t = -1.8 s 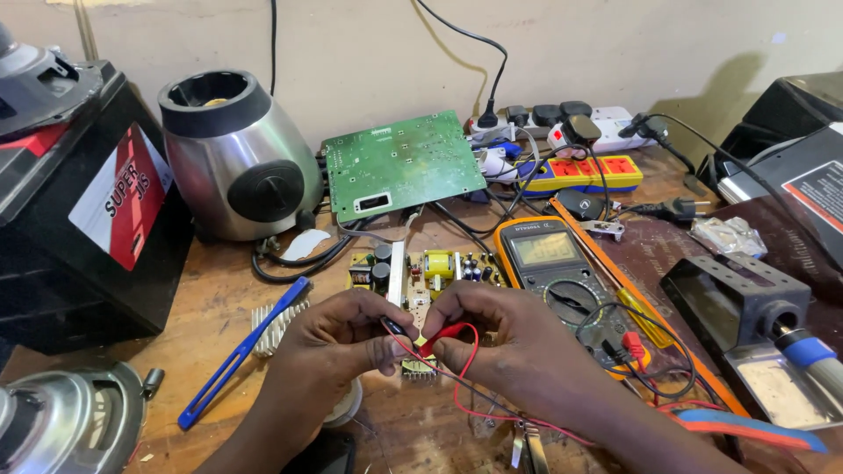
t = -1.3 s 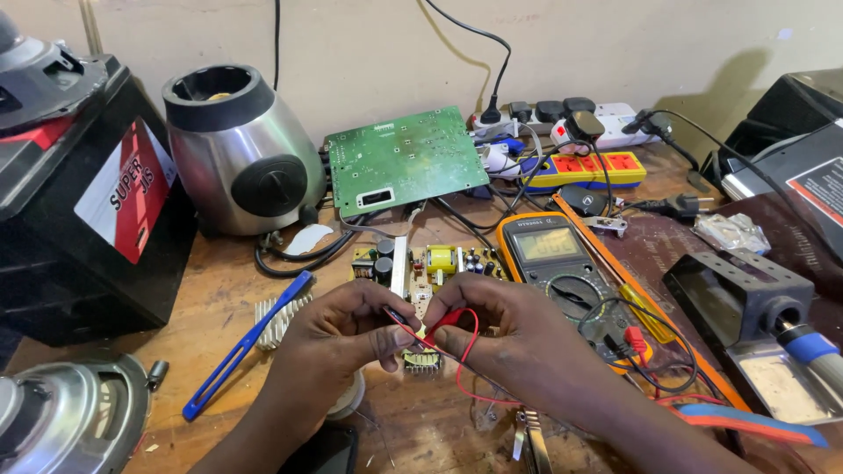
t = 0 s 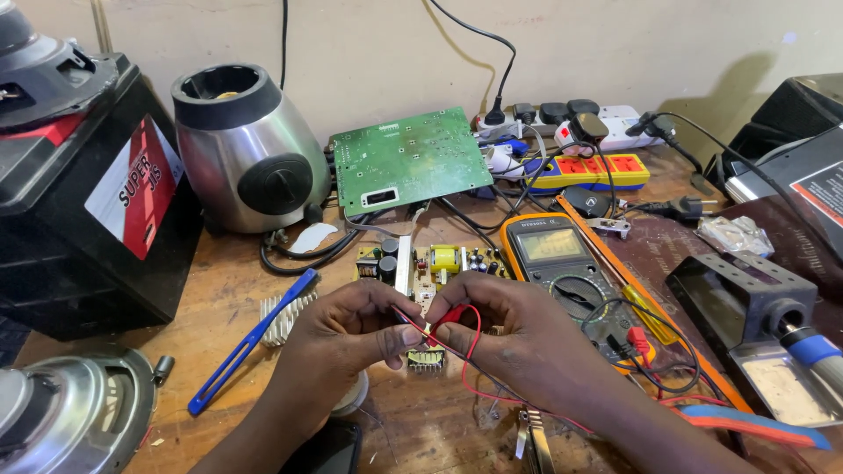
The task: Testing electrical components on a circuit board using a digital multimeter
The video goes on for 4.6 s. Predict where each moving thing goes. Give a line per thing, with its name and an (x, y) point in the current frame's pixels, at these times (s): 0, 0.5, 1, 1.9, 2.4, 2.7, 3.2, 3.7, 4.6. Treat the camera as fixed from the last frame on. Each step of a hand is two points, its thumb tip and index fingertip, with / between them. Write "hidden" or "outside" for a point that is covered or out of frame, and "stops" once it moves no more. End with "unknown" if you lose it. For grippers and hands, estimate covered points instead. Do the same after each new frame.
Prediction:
red alligator clip test lead: (449, 317) (450, 317) (449, 317) (447, 318) (449, 332) stops
black alligator clip test lead: (403, 316) (403, 316) (403, 316) (404, 318) (387, 335) (395, 340) stops
left hand: (419, 337)/(417, 316) (420, 336)/(418, 317) (421, 338)/(417, 317) (421, 336)/(417, 316) (415, 357)/(412, 338) stops
right hand: (434, 328)/(433, 332) (432, 327)/(434, 332) (432, 328)/(431, 332) (430, 325)/(434, 332) (450, 348)/(440, 339) (452, 353)/(442, 346) (452, 356)/(439, 351) (450, 357)/(440, 349) (457, 359)/(445, 348)

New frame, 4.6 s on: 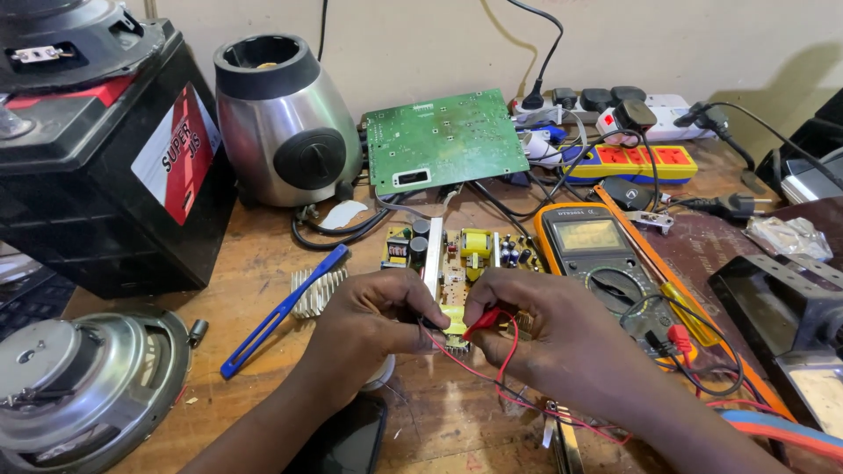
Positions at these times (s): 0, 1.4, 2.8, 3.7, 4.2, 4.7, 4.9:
red alligator clip test lead: (485, 320) (482, 320) (495, 326) (506, 291) (492, 304) (505, 308) (500, 299)
black alligator clip test lead: (428, 321) (428, 322) (439, 324) (417, 292) (417, 301) (418, 308) (420, 310)
left hand: (443, 343)/(444, 325) (441, 343)/(444, 325) (455, 344)/(455, 320) (442, 309)/(436, 294) (437, 314)/(434, 300) (439, 325)/(436, 309) (436, 324)/(438, 308)
right hand: (489, 344)/(478, 332) (488, 341)/(475, 334) (495, 342)/(487, 336) (487, 301)/(482, 298) (485, 321)/(475, 316) (506, 328)/(485, 322) (479, 312)/(466, 310)

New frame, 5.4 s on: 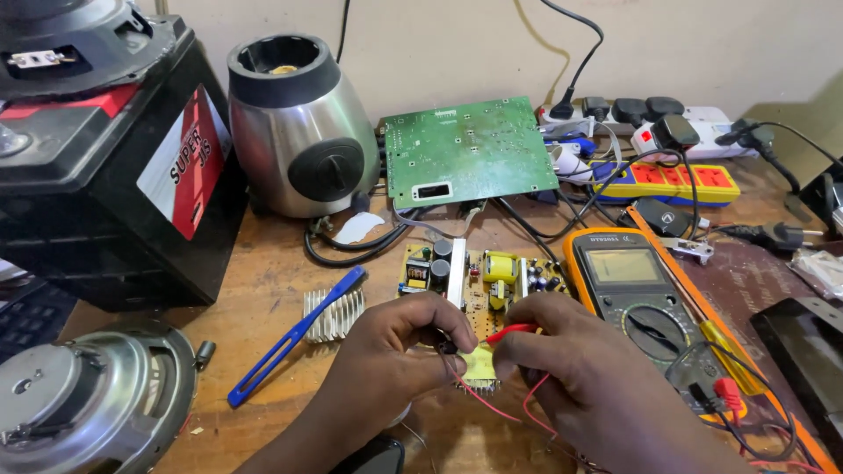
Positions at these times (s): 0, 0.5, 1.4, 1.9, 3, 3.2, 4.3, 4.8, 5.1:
small yellow transformer: (479, 366) (479, 366) (476, 371) (491, 338) (482, 379) stops
red alligator clip test lead: (512, 332) (528, 316) hidden hidden (549, 331) (518, 345) (527, 357) (519, 361) (519, 362)
black alligator clip test lead: (445, 345) (444, 342) (439, 354) (442, 349) (465, 364) (463, 375) stops
left hand: (462, 365)/(465, 349) (461, 361)/(464, 343) (456, 380)/(459, 361) (465, 370)/(460, 351) (486, 391)/(484, 362) (487, 398)/(485, 374) stops
right hand: (538, 373)/(504, 374) (572, 369)/(516, 365) (491, 400)/(467, 351) (520, 371)/(490, 313) (519, 338)/(501, 340) (520, 374)/(481, 344) (508, 374)/(508, 371) (502, 379)/(498, 376) (501, 379)/(499, 373)

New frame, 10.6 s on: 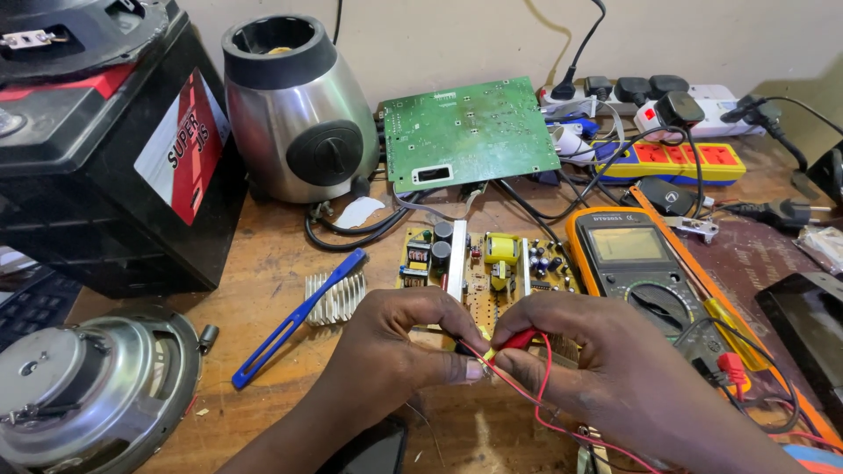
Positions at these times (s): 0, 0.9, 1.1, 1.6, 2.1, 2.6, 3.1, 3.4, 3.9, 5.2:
small yellow transformer: (483, 352) (485, 351) (485, 350) (486, 350) (486, 350) (485, 350) (481, 356) (469, 359) stops
red alligator clip test lead: (519, 340) (520, 341) (523, 337) (524, 337) (523, 338) (522, 339) (527, 326) (496, 284) (479, 299) (503, 312)
black alligator clip test lead: (465, 348) (467, 348) (466, 348) (466, 348) (466, 347) (466, 348) (464, 341) (446, 312) (439, 303) (456, 334)
left hand: (486, 374)/(482, 350) (487, 371)/(483, 351) (489, 372)/(481, 349) (489, 372)/(481, 349) (489, 371)/(483, 349) (487, 371)/(482, 349) (486, 367)/(481, 343) (469, 332)/(467, 318) (460, 319)/(463, 306) (479, 364)/(470, 339)
right hand: (499, 359)/(498, 354) (496, 361)/(496, 359) (502, 354)/(498, 354) (502, 356)/(504, 354) (503, 355)/(501, 357) (501, 356)/(499, 355) (503, 341)/(501, 341) (525, 350)/(478, 322) (498, 378)/(471, 339) (519, 320)/(484, 307)

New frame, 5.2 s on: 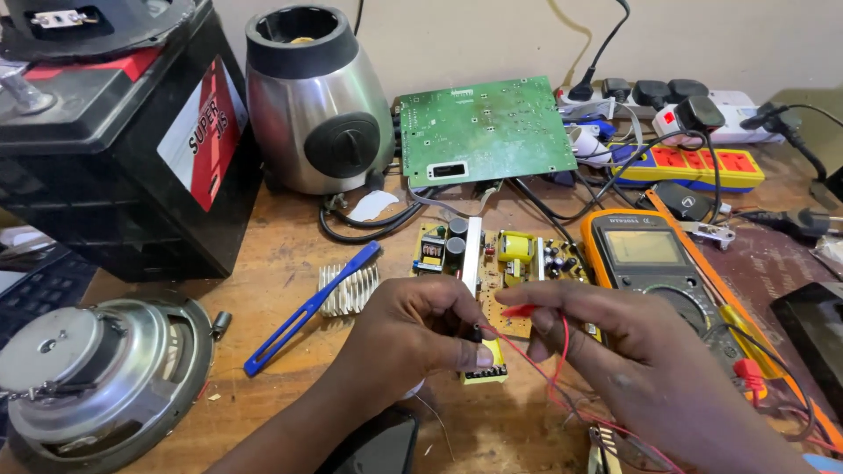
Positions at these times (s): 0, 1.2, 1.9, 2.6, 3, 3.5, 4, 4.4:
red alligator clip test lead: (520, 311) (518, 351) (517, 353) (519, 349) stops
left hand: (495, 362)/(486, 336) (498, 368)/(469, 346) (498, 370)/(480, 349) stops
right hand: (537, 319)/(501, 305) (510, 362)/(499, 357) (510, 367)/(500, 357) (513, 362)/(505, 356) (514, 364)/(510, 362) (516, 365)/(506, 360) (516, 365)/(508, 360) (523, 365)/(512, 355)

